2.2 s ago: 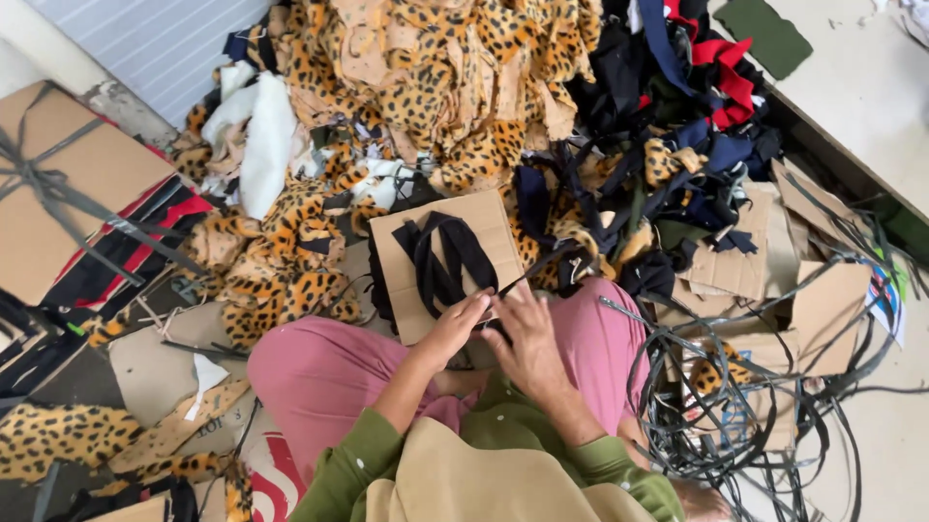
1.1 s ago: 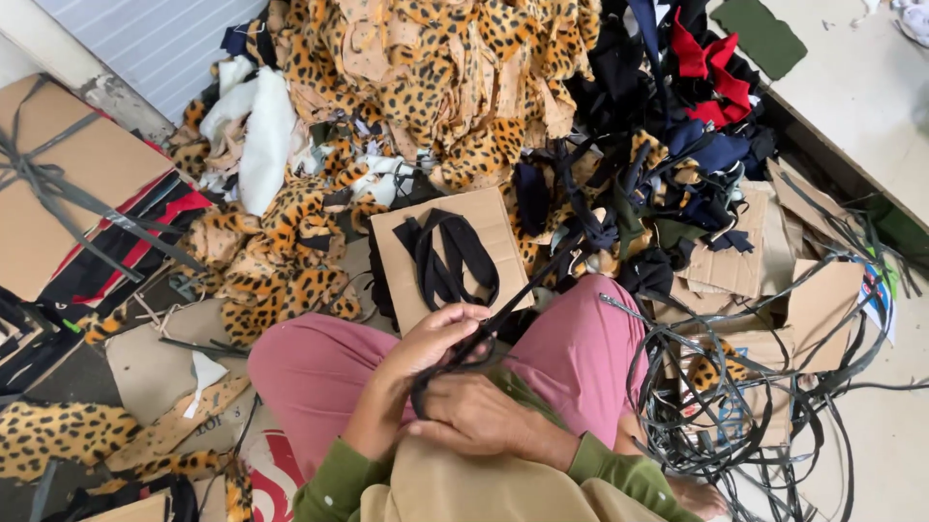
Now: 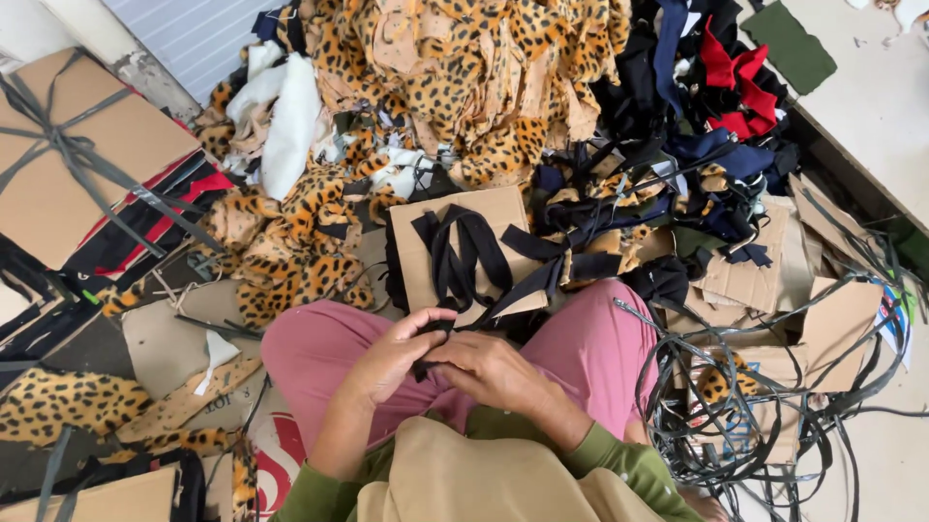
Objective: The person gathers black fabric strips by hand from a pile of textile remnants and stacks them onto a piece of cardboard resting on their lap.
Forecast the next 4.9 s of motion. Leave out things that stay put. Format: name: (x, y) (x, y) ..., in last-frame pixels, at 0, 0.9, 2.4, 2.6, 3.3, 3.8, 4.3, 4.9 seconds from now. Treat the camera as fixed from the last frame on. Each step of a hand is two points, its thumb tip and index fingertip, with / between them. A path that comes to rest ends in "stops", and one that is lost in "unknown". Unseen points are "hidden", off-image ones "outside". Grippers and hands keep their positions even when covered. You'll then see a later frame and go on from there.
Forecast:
long narrow black fabric strip: (501, 304) (424, 302) (393, 277) (386, 290) (422, 257) (440, 239) (424, 283) (435, 240)
left hand: (443, 337)/(455, 312) (328, 308)/(334, 280) (348, 320)/(364, 282) (359, 317)/(377, 279) (358, 295)/(365, 255) (374, 292)/(383, 271) (407, 280)/(415, 258) (360, 301)/(365, 277)
right hand: (439, 365)/(429, 357) (521, 314)/(516, 302) (458, 259)/(461, 215) (391, 305)/(366, 260) (490, 244)/(488, 240) (486, 244)/(492, 217) (428, 291)/(426, 285) (438, 242)/(441, 234)

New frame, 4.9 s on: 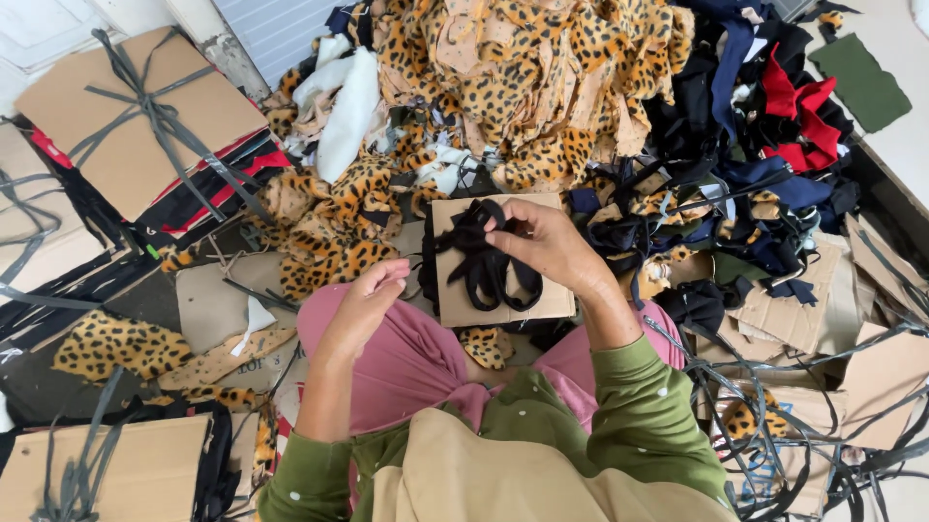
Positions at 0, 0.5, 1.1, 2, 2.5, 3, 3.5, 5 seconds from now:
long narrow black fabric strip: (479, 236) (503, 249) (508, 241) (501, 243) stops
short wide black fabric strip: (694, 306) (694, 306) (694, 306) (694, 306) (694, 306) (694, 306) (695, 301) (484, 300)
left hand: (403, 284)/(410, 262) (401, 289)/(407, 270) (407, 292)/(414, 274) (483, 268)/(464, 241) (488, 275)/(480, 245) (486, 288)/(472, 256) (615, 304)/(618, 268) (475, 311)/(480, 290)
right hand: (487, 235)/(492, 227) (505, 295)/(514, 290) (525, 265)/(527, 255) (491, 254)/(497, 224) (485, 256)/(491, 228) (548, 255)/(559, 229) (684, 315)/(695, 305) (584, 262)/(592, 241)

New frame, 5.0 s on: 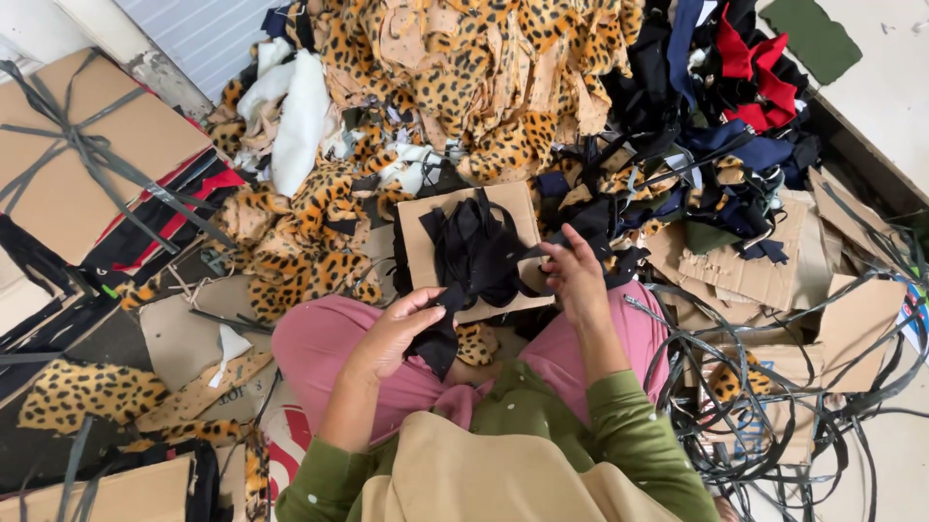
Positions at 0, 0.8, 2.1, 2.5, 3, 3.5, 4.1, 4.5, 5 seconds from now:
short wide black fabric strip: (457, 302) (446, 298) (429, 261) (422, 253) (429, 248) stops
tapered black fabric strip: (592, 232) (592, 232) (592, 232) (592, 232) (592, 232) (574, 243) (543, 279) (520, 294) (488, 287)
left hand: (447, 316)/(451, 293) (431, 315)/(429, 286) (440, 334)/(435, 295) (442, 331)/(437, 292) (451, 331)/(443, 289) (455, 324)/(449, 285) (472, 310)/(459, 268) (496, 324)/(504, 328) (439, 287)/(448, 293)
right hand: (554, 250)/(561, 227) (466, 290)/(459, 275) (412, 216)/(401, 222) (406, 206)/(388, 202) (440, 276)/(433, 246) (547, 251)/(543, 234) (510, 269)/(510, 266) (515, 273)/(512, 271) (504, 298)/(496, 261)

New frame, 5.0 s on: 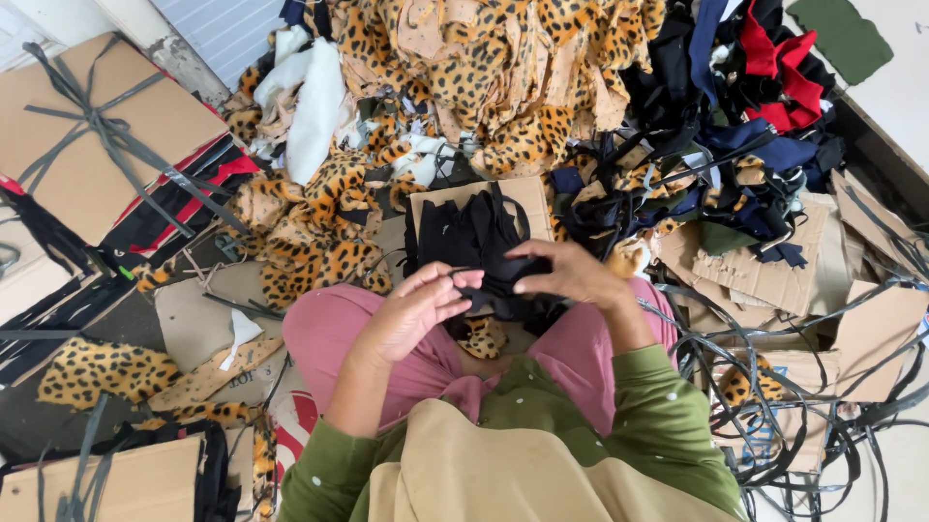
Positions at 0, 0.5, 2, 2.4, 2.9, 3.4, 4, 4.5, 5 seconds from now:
tapered black fabric strip: (501, 283) (482, 244) (476, 260) (473, 262) (476, 255) stops
left hand: (452, 282)/(460, 288) (415, 259)/(422, 255) (410, 297)/(420, 285) (421, 299)/(429, 281) (438, 299)/(429, 269) (465, 298)/(455, 261) (463, 300)/(450, 262) (477, 298)/(466, 255) (521, 291)/(522, 248)
right hand: (516, 294)/(510, 257) (500, 261)/(503, 252) (460, 296)/(456, 285) (495, 271)/(482, 253) (483, 290)/(483, 279) (469, 259)/(469, 230) (520, 237)/(526, 212) (600, 247)/(611, 233) (625, 225)/(626, 211)

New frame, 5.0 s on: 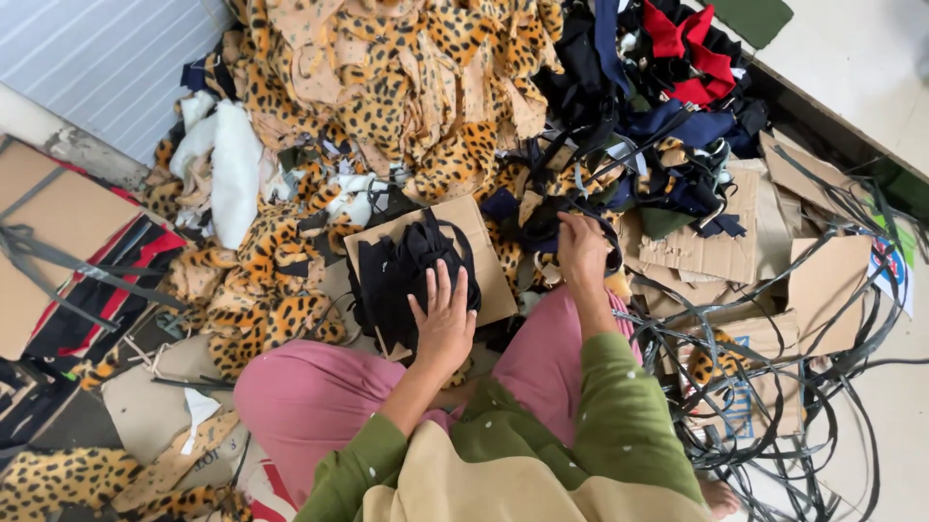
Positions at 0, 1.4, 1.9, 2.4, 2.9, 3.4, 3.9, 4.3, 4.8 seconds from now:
long black fabric strip with wide end: (566, 226) (503, 284) (465, 283) (430, 310) (369, 333) (433, 301) (330, 342) (324, 344) (327, 353)
left hand: (471, 312)/(463, 270) (473, 326)/(476, 320) (376, 344)/(386, 355) (392, 341)/(395, 340) (310, 363)/(323, 358) (257, 367)/(266, 357) (194, 393)/(205, 373) (241, 367)/(245, 333) (228, 372)/(227, 329)
right hand: (564, 225)/(563, 212) (453, 370)/(441, 365) (532, 229)/(543, 206) (368, 428)/(377, 404) (454, 313)/(431, 268) (603, 220)/(592, 196) (410, 353)/(389, 303) (405, 336)/(389, 308) (372, 375)/(366, 344)

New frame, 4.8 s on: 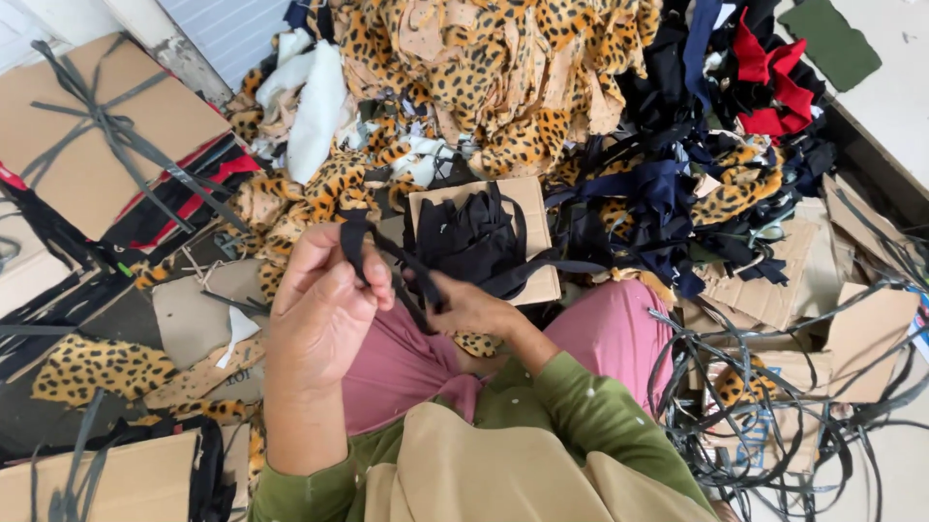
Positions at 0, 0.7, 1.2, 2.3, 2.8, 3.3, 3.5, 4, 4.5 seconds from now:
long black fabric strip with wide end: (421, 283) (448, 266) (476, 276) (498, 274) (518, 271) (523, 258) (503, 243) (495, 241) (504, 245)
left hand: (350, 271)/(354, 233) (308, 263)/(303, 241) (483, 298)/(465, 234) (519, 261)/(535, 265) (544, 254)/(555, 263) (453, 290)/(458, 269) (425, 292)/(425, 264) (413, 283)/(412, 259) (498, 285)/(474, 227)
right hand: (424, 327)/(422, 298) (552, 276)/(548, 262) (502, 279)/(475, 266) (534, 312)/(525, 271) (517, 307)/(536, 261) (577, 242)/(571, 225) (523, 225)/(516, 210) (553, 220)/(551, 210) (521, 249)/(509, 230)

